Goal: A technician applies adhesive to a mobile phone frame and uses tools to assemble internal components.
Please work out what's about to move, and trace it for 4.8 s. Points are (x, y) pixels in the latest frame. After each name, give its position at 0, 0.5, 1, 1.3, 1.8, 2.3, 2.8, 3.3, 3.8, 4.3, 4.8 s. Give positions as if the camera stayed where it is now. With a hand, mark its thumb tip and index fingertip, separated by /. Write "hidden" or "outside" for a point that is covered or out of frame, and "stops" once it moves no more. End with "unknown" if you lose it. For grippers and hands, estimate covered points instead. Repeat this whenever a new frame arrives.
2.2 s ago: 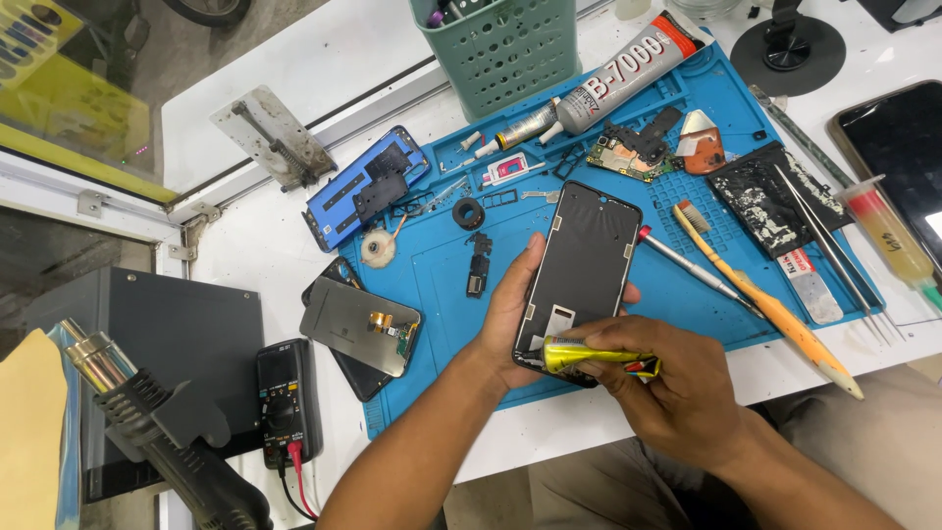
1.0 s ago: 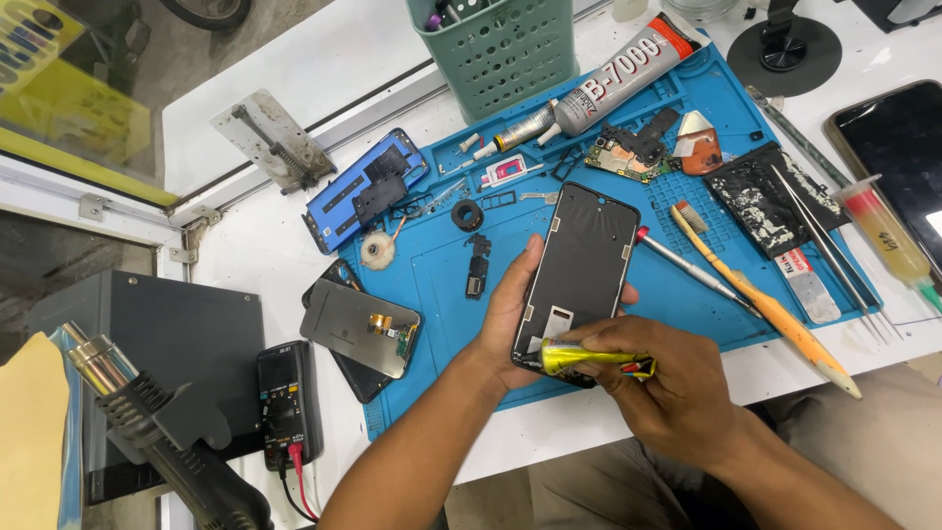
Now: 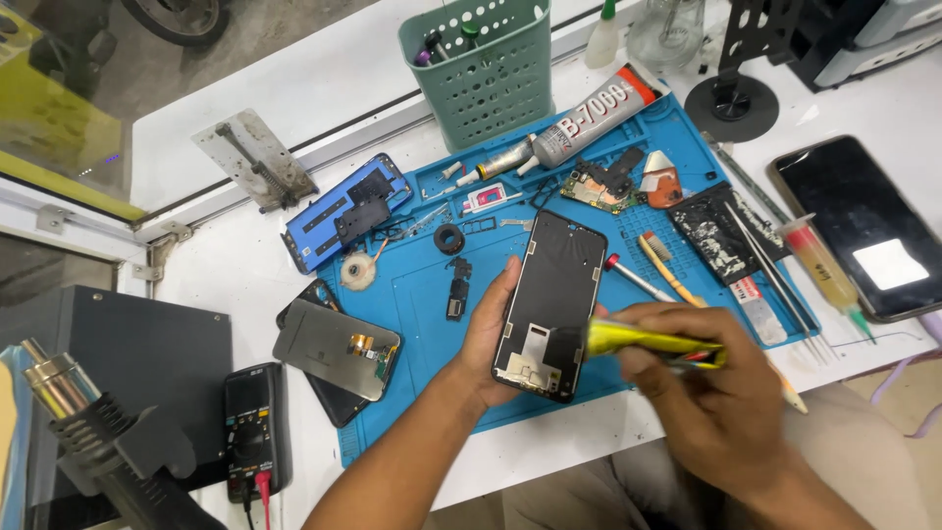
yellow glue tube: (648, 343) outside outside outside outside outside stops
right hand: (635, 361)/(647, 330) outside outside outside outside outside outside outside outside outside outside

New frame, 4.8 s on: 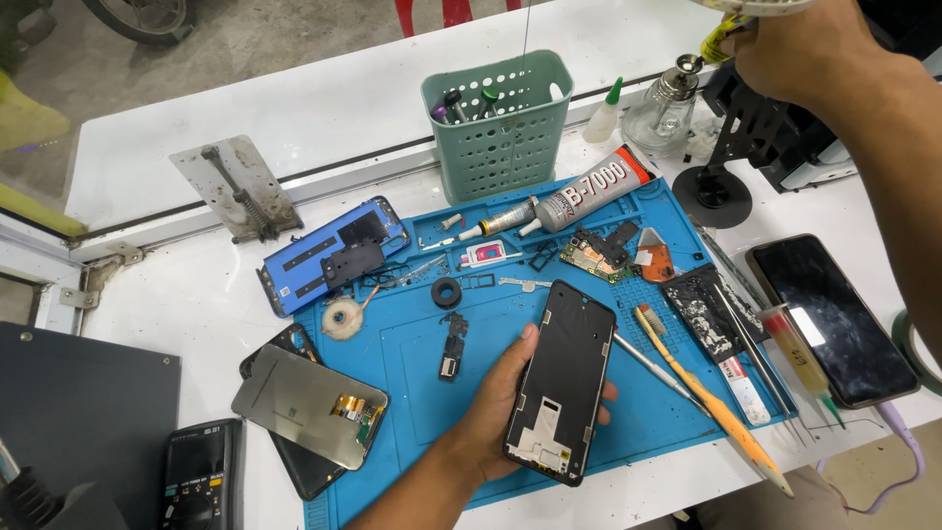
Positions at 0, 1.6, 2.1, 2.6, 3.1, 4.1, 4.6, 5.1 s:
black phone frame: (561, 383) (559, 380) (577, 452) (560, 479) (573, 481) (623, 477) stops
yellow glue tube: (720, 38) (721, 33) (779, 190) (832, 335) (782, 463) (784, 506) (767, 499) (663, 372)
small white glue cap: (452, 222) (452, 222) (452, 222) (452, 222) (452, 222) (452, 222) (496, 248) (570, 289)
desk lamp with ribbed shade: (757, 6) (766, 8) hidden hidden hidden hidden hidden (620, 1)
left hand: (532, 325)/(606, 356) (532, 325)/(605, 356) (567, 420)/(577, 428) (570, 432)/(549, 396) (553, 387)/(529, 376) (432, 277)/(434, 256) (417, 223)/(431, 228) (583, 297)/(585, 289)

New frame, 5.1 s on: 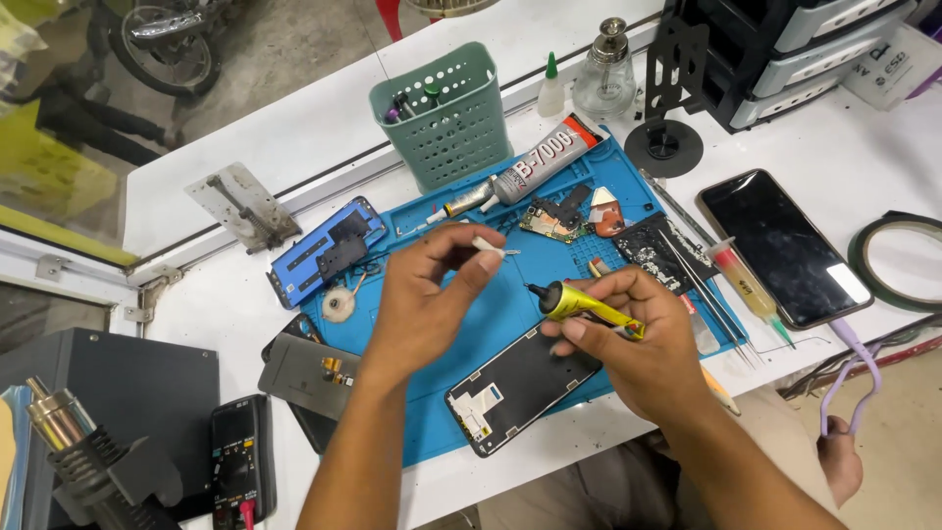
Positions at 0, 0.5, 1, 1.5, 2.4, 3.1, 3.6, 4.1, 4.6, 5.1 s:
yellow glue tube: (590, 309) (596, 272) (598, 293) (607, 301) (588, 323) (609, 343) (607, 344) (639, 352) (670, 349) (665, 341)
small white glue cap: (487, 246) (520, 218) (518, 234) (526, 255) hidden hidden hidden (576, 335) hidden hidden
left hand: (491, 250)/(500, 244) (535, 223)/(545, 208) (533, 242)/(542, 223) (547, 265)/(558, 249) (521, 268)/(501, 300) (552, 312)/(541, 327) (557, 311)/(542, 326) (583, 339)/(578, 352) (602, 335)/(602, 350) (603, 335)/(603, 349)
right hand: (572, 326)/(588, 302) (576, 286)/(578, 247) (579, 311)/(577, 265) (590, 326)/(586, 280) (576, 329)/(568, 292) (590, 347)/(593, 315) (596, 341)/(579, 314) (609, 367)/(606, 329) (635, 363)/(632, 327) (634, 351)/(625, 321)

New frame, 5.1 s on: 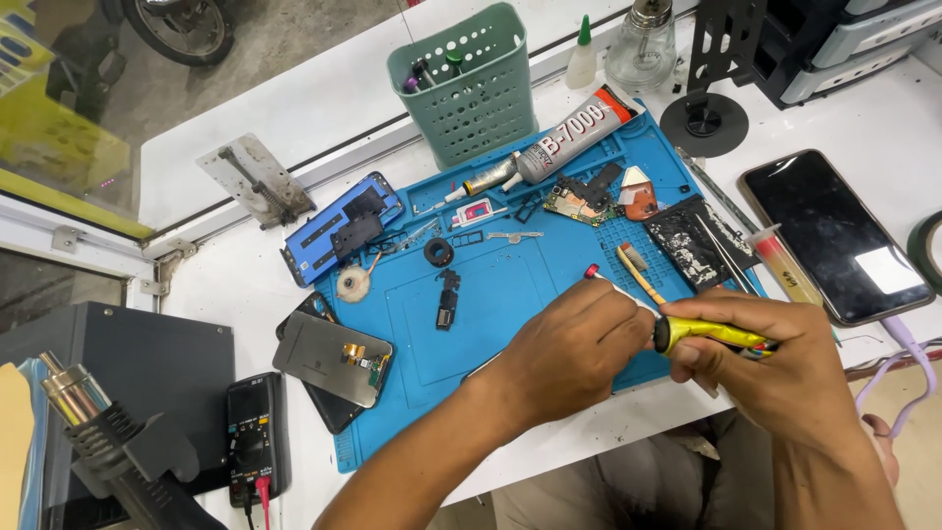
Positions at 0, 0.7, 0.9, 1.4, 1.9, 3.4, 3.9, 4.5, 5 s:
black phone frame: (483, 365) (483, 365) (483, 365) (483, 365) (483, 365) (483, 365) (483, 365) (483, 365) (578, 369)
yellow glue tube: (709, 336) (729, 378) (728, 379) (734, 359) (743, 367) (795, 339) (761, 311) (802, 312) (819, 314)
small white glue cap: hidden hidden hidden hidden (658, 349) (535, 259) (433, 187) stops
left hand: (643, 328)/(642, 342) (666, 366)/(651, 374) (666, 363)/(651, 375) (656, 353)/(653, 367) (651, 358)/(663, 345) (533, 246)/(528, 311) (415, 198)/(426, 186) (504, 230)/(485, 207) (594, 408)/(547, 329)
right hand: (674, 345)/(664, 312) (687, 390)/(677, 348) (687, 387)/(677, 349) (687, 377)/(678, 334) (692, 384)/(694, 330) (745, 352)/(760, 298) (724, 332)/(741, 268) (765, 328)/(773, 268) (783, 325)/(799, 267)

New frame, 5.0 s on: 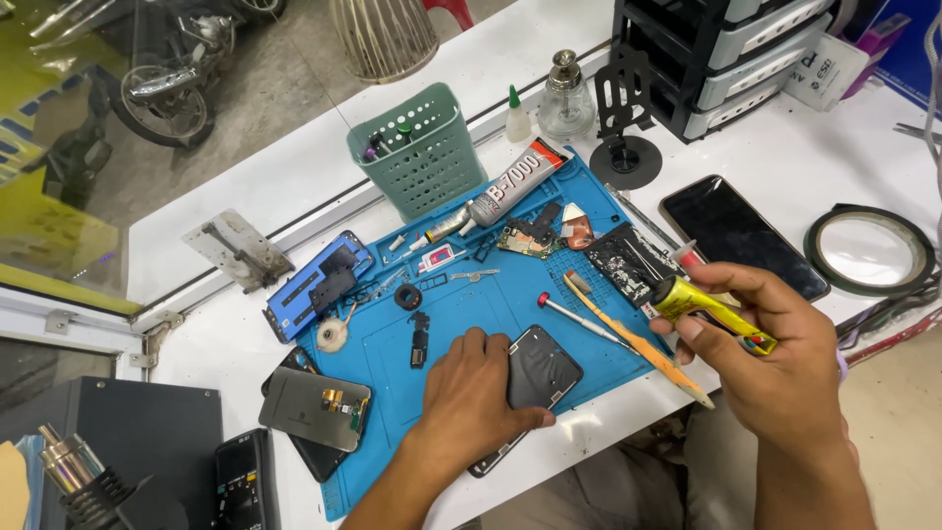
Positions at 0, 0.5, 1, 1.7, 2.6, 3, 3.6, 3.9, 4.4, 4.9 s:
black phone frame: (530, 386) (476, 358) (471, 343) (485, 344) (499, 353) stops
yellow glue tube: (709, 311) (665, 308) (615, 299) (509, 400) (500, 403) (499, 405) (499, 403) (499, 403) stops
left hand: (554, 422)/(506, 354) (466, 321)/(498, 305) (445, 325)/(504, 297) (465, 314)/(530, 323) (484, 322)/(544, 334) stops
right hand: (684, 323)/(689, 274) (642, 316)/(651, 287) (600, 319)/(615, 284) (502, 417)/(498, 381) (497, 413)/(485, 388) (500, 409)/(486, 389) (496, 412)/(487, 387) stops

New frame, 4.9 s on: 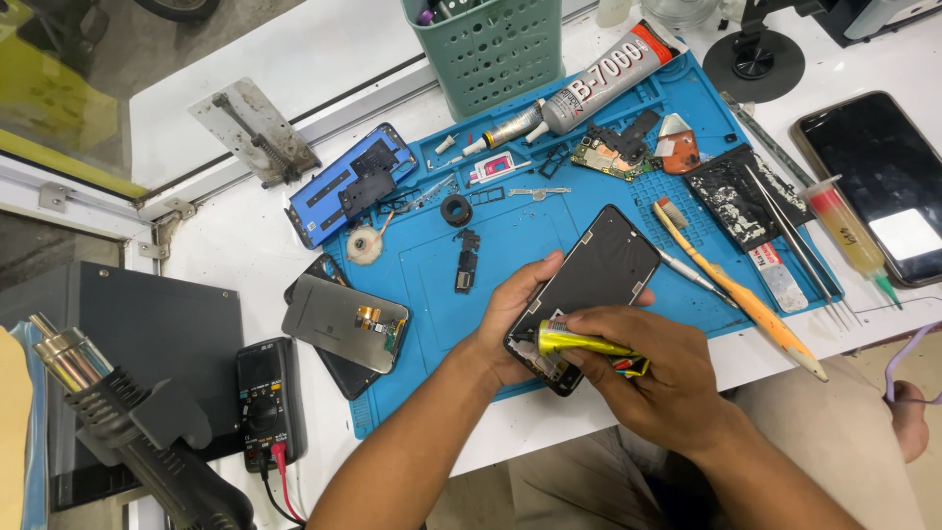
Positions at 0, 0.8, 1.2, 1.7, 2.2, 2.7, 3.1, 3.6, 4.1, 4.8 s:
yellow glue tube: (586, 344) (584, 344) (588, 343) (591, 340) (590, 345) (591, 342) (594, 340) (597, 337) (596, 337) (601, 330)
left hand: (562, 252)/(635, 272) (561, 250)/(636, 269) (569, 261)/(617, 291) (571, 264)/(608, 290) (571, 263)/(611, 294) (571, 263)/(609, 292) (571, 263)/(607, 292) (570, 260)/(608, 295) stops
right hand: (572, 355)/(571, 324) (570, 356)/(572, 326) (574, 358)/(575, 325) (578, 352)/(578, 323) (576, 360)/(577, 327) (579, 354)/(579, 324) (580, 349)/(581, 321) (581, 346)/(584, 318) (580, 348)/(583, 318) (586, 341)/(588, 311)

